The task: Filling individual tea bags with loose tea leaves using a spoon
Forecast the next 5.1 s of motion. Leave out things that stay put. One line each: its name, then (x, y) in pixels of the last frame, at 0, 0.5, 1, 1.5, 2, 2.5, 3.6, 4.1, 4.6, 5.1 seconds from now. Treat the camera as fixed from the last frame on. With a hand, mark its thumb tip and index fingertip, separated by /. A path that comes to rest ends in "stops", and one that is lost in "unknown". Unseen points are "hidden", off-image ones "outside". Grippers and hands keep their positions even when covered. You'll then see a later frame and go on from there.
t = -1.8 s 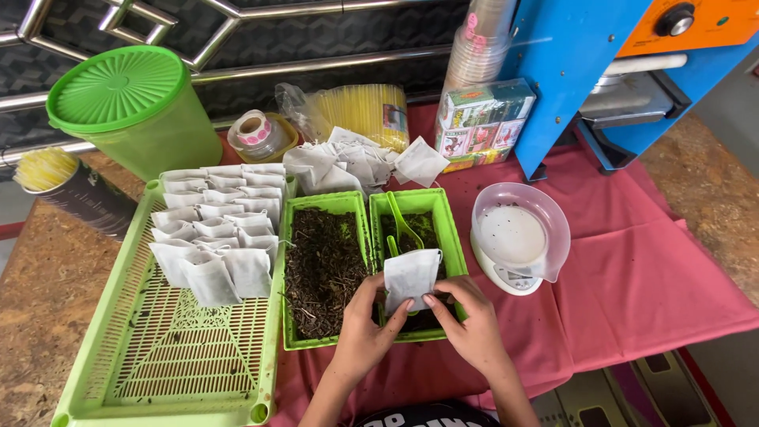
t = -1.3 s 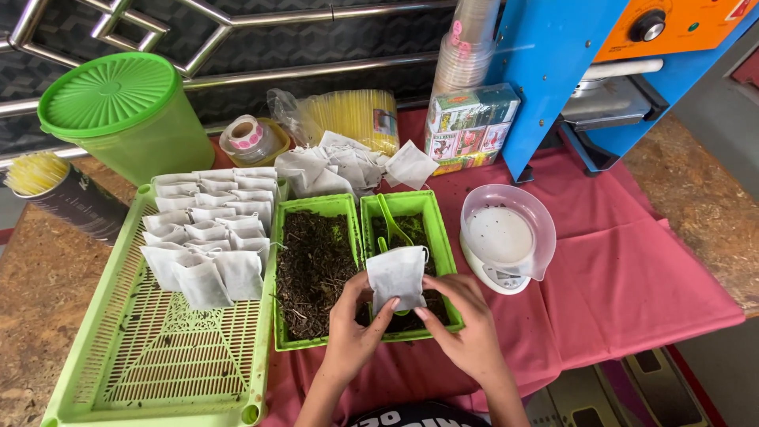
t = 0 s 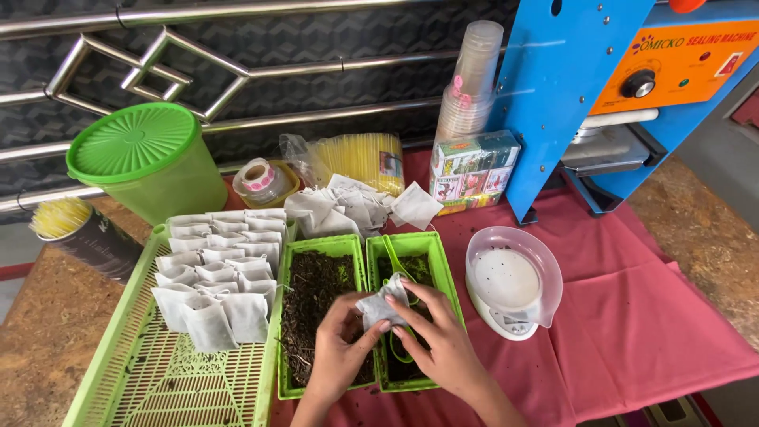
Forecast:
filled white tea bag: (384, 306) (392, 319) (388, 316) (390, 306) (390, 293) (396, 263) (390, 261) stops
left hand: (387, 324)/(377, 300) (397, 339)/(389, 306) (385, 335)/(370, 289) (385, 330)/(370, 291) (389, 315)/(376, 284) (396, 282)/(395, 246) (385, 282)/(385, 243) stops
right hand: (398, 329)/(388, 300) (410, 313)/(397, 298) (405, 318)/(404, 290) (398, 328)/(410, 285) (397, 322)/(398, 261) (405, 291)/(403, 238) (393, 279)/(399, 256) (391, 279)/(398, 254) (394, 284)/(388, 244) (390, 280)/(387, 244)

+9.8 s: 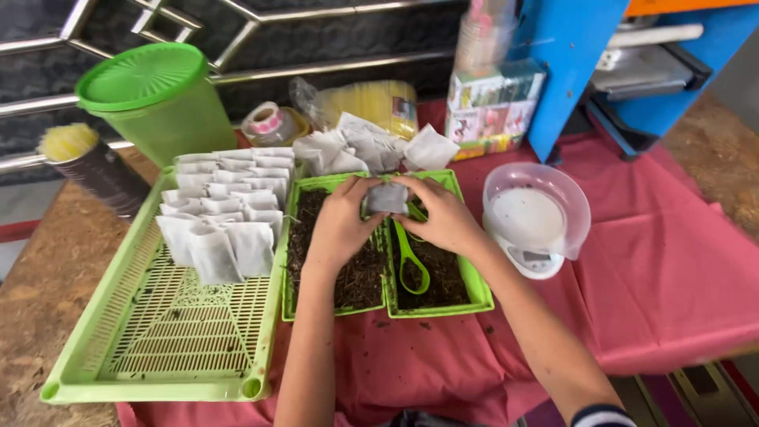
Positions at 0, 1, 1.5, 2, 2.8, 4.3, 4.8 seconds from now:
left hand: (383, 215)/(381, 184) (383, 221)/(381, 188) (379, 219)/(377, 187) (388, 230)/(381, 193) (389, 225)/(384, 186) (383, 223)/(375, 191) (382, 228)/(378, 192)
right hand: (397, 218)/(391, 175) (401, 221)/(399, 176) (428, 190)/(423, 163) (399, 232)/(387, 192) (402, 225)/(396, 179) (400, 228)/(398, 190) (402, 224)/(398, 190)

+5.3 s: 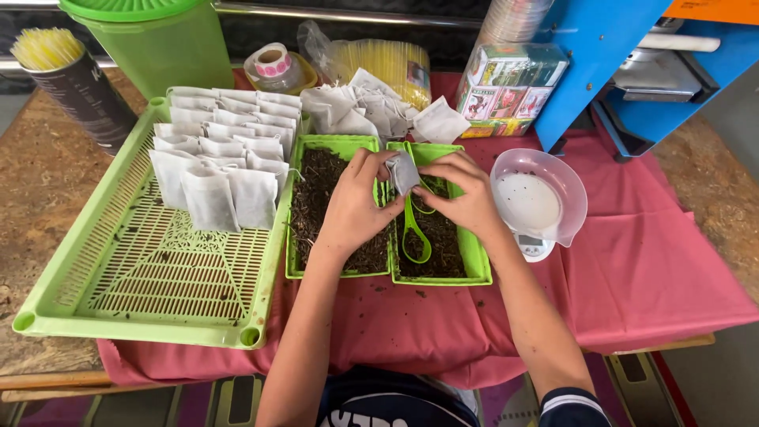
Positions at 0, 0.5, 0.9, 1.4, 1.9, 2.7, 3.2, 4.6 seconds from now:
filled white tea bag: (402, 173) (407, 175) (400, 171) (401, 172) (407, 183) (375, 185) (271, 195) (170, 205)
left hand: (398, 195)/(396, 155) (406, 196)/(402, 156) (401, 191)/(400, 151) (401, 190)/(415, 153) (411, 206)/(412, 156) (359, 172)/(363, 185) (244, 186)/(243, 183) (321, 136)/(321, 113)
right hand: (415, 188)/(417, 170) (451, 164)/(440, 172) (474, 153)/(444, 158) (430, 186)/(426, 169) (414, 194)/(417, 183) (395, 174)/(383, 156) (286, 172)/(284, 178) (368, 133)/(368, 140)

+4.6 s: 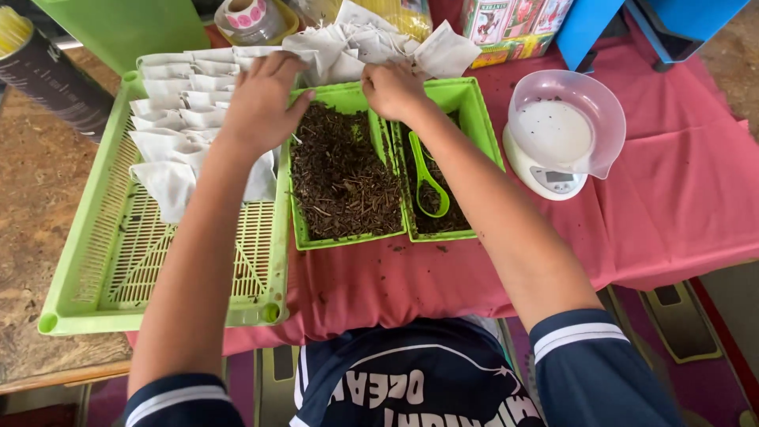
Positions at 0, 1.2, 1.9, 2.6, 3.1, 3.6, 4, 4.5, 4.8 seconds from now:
empty white drawstring tea bag: hidden (376, 102) (412, 133) (432, 134) (432, 131) (431, 143) (435, 148) (405, 155) (369, 156)
left hand: (311, 95)/(308, 67) (363, 86)/(359, 81) (421, 150)/(410, 131) (421, 129)/(423, 131) (439, 146)/(420, 131) (441, 163)/(437, 129) (434, 163)/(438, 135) (397, 155)/(400, 149) (360, 145)/(355, 142)
right hand: (364, 83)/(365, 92) (381, 101)/(396, 107) (430, 139)/(435, 126) (441, 132)/(441, 125) (447, 122)/(449, 116) (447, 125)/(449, 121) (443, 133)/(443, 127) (433, 144)/(434, 142) (427, 131)/(428, 125)

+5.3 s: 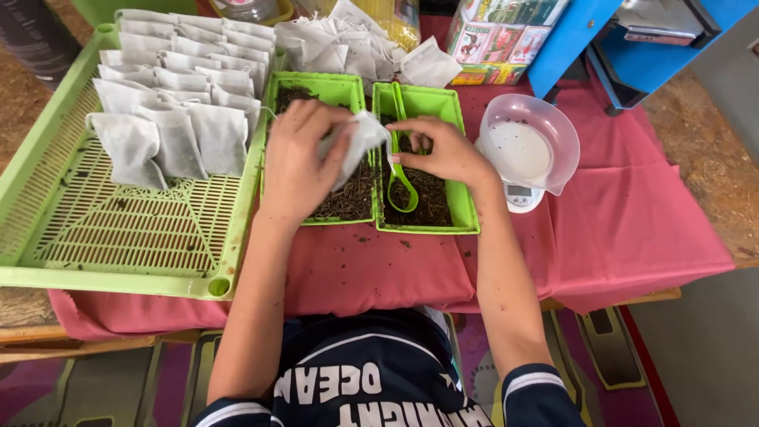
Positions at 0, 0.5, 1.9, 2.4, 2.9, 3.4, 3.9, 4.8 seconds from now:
empty white drawstring tea bag: (355, 145) (305, 129) (296, 140) (306, 135) (333, 140) (377, 141) (389, 138) (386, 148)
left hand: (348, 128)/(352, 121) (293, 114)/(288, 112) (284, 124)/(279, 123) (299, 122)/(289, 121) (327, 118)/(328, 116) (358, 138)/(361, 129) (368, 123)/(376, 114) (373, 128)/(359, 127)
right hand: (392, 159)/(389, 129) (395, 155)/(398, 135) (407, 133)/(411, 111) (406, 137)/(399, 109) (398, 147)/(395, 107) (397, 151)/(399, 143) (403, 141)/(407, 137) (410, 130)/(409, 152)

